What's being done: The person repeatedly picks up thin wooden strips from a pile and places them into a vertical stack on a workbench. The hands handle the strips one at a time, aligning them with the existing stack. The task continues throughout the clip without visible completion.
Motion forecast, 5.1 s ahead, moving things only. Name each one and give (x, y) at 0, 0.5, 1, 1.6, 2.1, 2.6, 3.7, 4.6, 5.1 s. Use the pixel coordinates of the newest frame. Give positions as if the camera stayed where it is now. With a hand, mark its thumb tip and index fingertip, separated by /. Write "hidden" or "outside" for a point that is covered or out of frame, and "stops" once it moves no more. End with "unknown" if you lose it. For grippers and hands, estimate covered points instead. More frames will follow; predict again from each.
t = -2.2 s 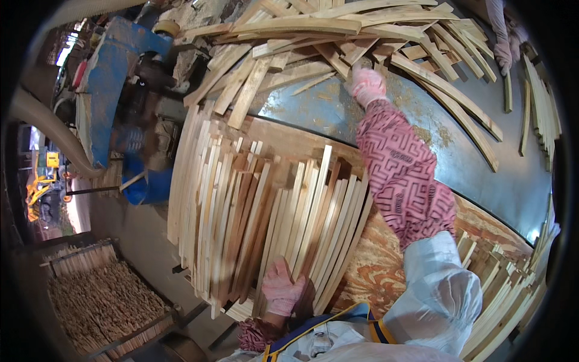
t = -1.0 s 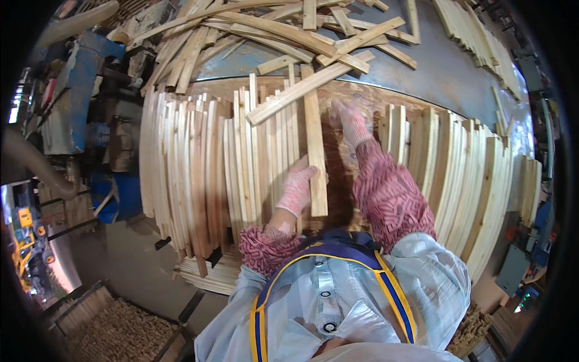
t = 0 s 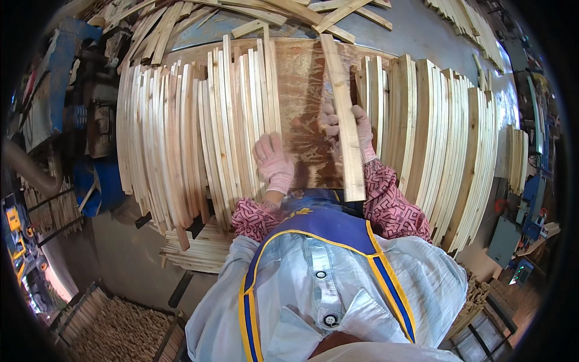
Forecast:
pale wooden strip: (344, 113) (264, 81) (273, 94) (273, 94) hidden hidden hidden hidden hidden
orange-tan curved wooden strip: (294, 11) (294, 11) outside (246, 12) (219, 24) (102, 137) (120, 115) (120, 124) (120, 124)
long curved wooden strip: hidden hidden hidden hidden hidden (217, 28) (301, 52) stops
light curved wooden strip: hidden hidden hidden hidden hidden hidden outside (274, 86) (261, 91)
yellowish wooden strip: hidden hidden hidden hidden hidden hidden hidden (282, 60) (278, 39)
left hand: (290, 150)/(279, 131) (279, 139)/(266, 132) (246, 165)/(230, 145) (253, 82)/(260, 80) (248, 92)/(252, 93) (116, 164)/(115, 167) (129, 158)/(116, 154) (285, 98)/(282, 95) (284, 133)/(254, 112)
right hand: (355, 106)/(332, 100) (303, 76)/(305, 73) (297, 27)/(307, 23) (281, 34)/(288, 17) (277, 12)/(288, 7) (313, 67)/(327, 52) (262, 4)/outside (319, 110)/(310, 103) (297, 84)/(304, 56)

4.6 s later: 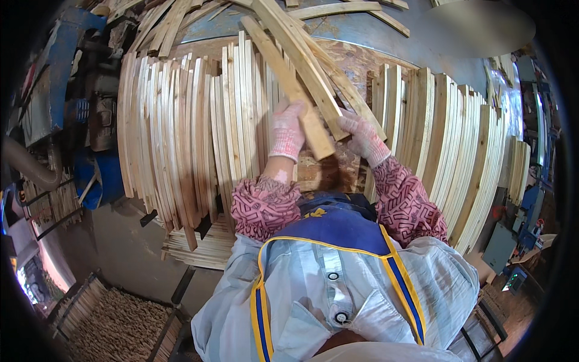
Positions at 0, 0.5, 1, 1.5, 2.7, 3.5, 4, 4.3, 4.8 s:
long curved wooden strip: (342, 81) (342, 81) (342, 81) (342, 81) (185, 111) (176, 148) (207, 143) hidden hidden
light curved wooden strip: (288, 86) (275, 91) (266, 94) (253, 101) hidden hidden hidden hidden hidden
yellowish wooden strip: (300, 62) (295, 38) (323, 54) (516, 146) hidden hidden hidden hidden hidden
bundle of pale wooden strips: hidden hidden hidden hidden (259, 121) (259, 121) (255, 130) (246, 115) (243, 80)
left hand: (301, 102)/(298, 97) (297, 137)/(267, 113) (279, 172)/(256, 150) (270, 173)/(254, 152) (231, 155)/(218, 135) (214, 162)/(206, 151) (233, 138)/(221, 139) (240, 110)/(218, 120) (200, 32)/(157, 17)
right hand: (338, 117)/(326, 108) (313, 87)/(321, 58) (354, 99)/(349, 95) (501, 138)/(518, 134) (283, 137)/(281, 115) (295, 133)/(292, 124) (269, 109)/(281, 98) (243, 116)/(275, 94) (249, 10)/outside

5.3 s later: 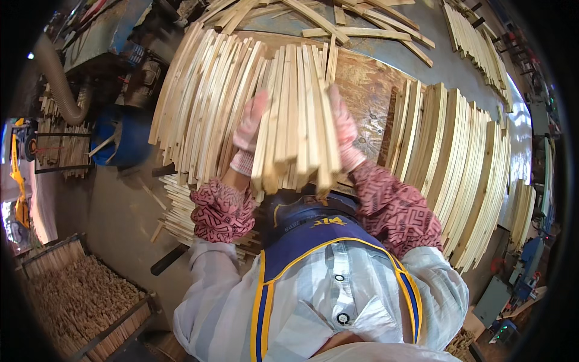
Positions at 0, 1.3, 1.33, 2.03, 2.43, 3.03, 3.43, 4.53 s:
bundle of pale wooden strips: (297, 118) (289, 124) (289, 124) (299, 102) (448, 143) (468, 185) (472, 186) (472, 186)
reddish wooden strip: hidden (215, 92) (208, 84) (208, 109) (203, 109) stops
left hand: (292, 109)/(278, 92) (216, 107)/(209, 103) (203, 104)/(195, 103) (241, 137)/(225, 119) (287, 148)/(278, 127) (298, 156)/(292, 134) (311, 164)/(307, 142) (324, 49)/(321, 54)
right hand: (318, 110)/(326, 88) (307, 98)/(316, 79) (318, 96)/(330, 77) (280, 116)/(315, 103) (456, 150)/(475, 138) (460, 194)/(482, 187) (364, 136)/(367, 116) (342, 48)/(341, 45)

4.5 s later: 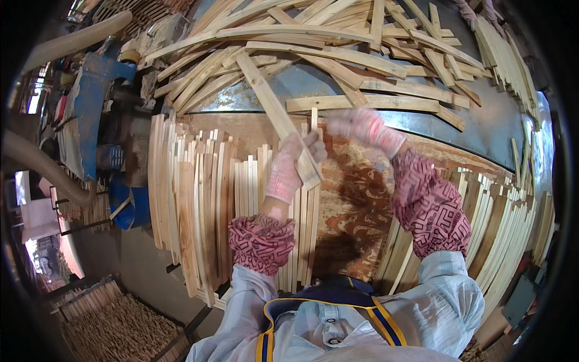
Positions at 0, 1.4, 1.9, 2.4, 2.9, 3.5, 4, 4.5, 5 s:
pale flat wooden strip: (276, 113) (269, 183) (260, 181) (258, 191) (258, 191) (258, 191) hidden hidden hidden
thin pale wooden strip: hidden (294, 154) (268, 183) (265, 187) hidden hidden hidden hidden hidden
cream wooden strip: hidden hidden (325, 59) (365, 127) (318, 197) (297, 217) hidden hidden hidden
brownish wooden strip: hidden hidden hidden (383, 120) (357, 182) (339, 202) (135, 194) (149, 162) (153, 156)
left hand: (303, 142)/(304, 136) (287, 224)/(281, 210) (275, 246)/(254, 234) (296, 228)/(275, 208) (320, 229)/(307, 213) (273, 218)/(263, 195) (167, 206)/(149, 199) (164, 198)/(150, 185) (166, 193)/(157, 186)
right hand: (328, 131)/(330, 114) (304, 220)/(307, 203) (345, 85)/(353, 68) (396, 161)/(382, 160) (367, 218)/(359, 222) (347, 277)/(354, 265) (344, 132)/(355, 110) (329, 95)/(335, 79) (289, 84)/(289, 63)

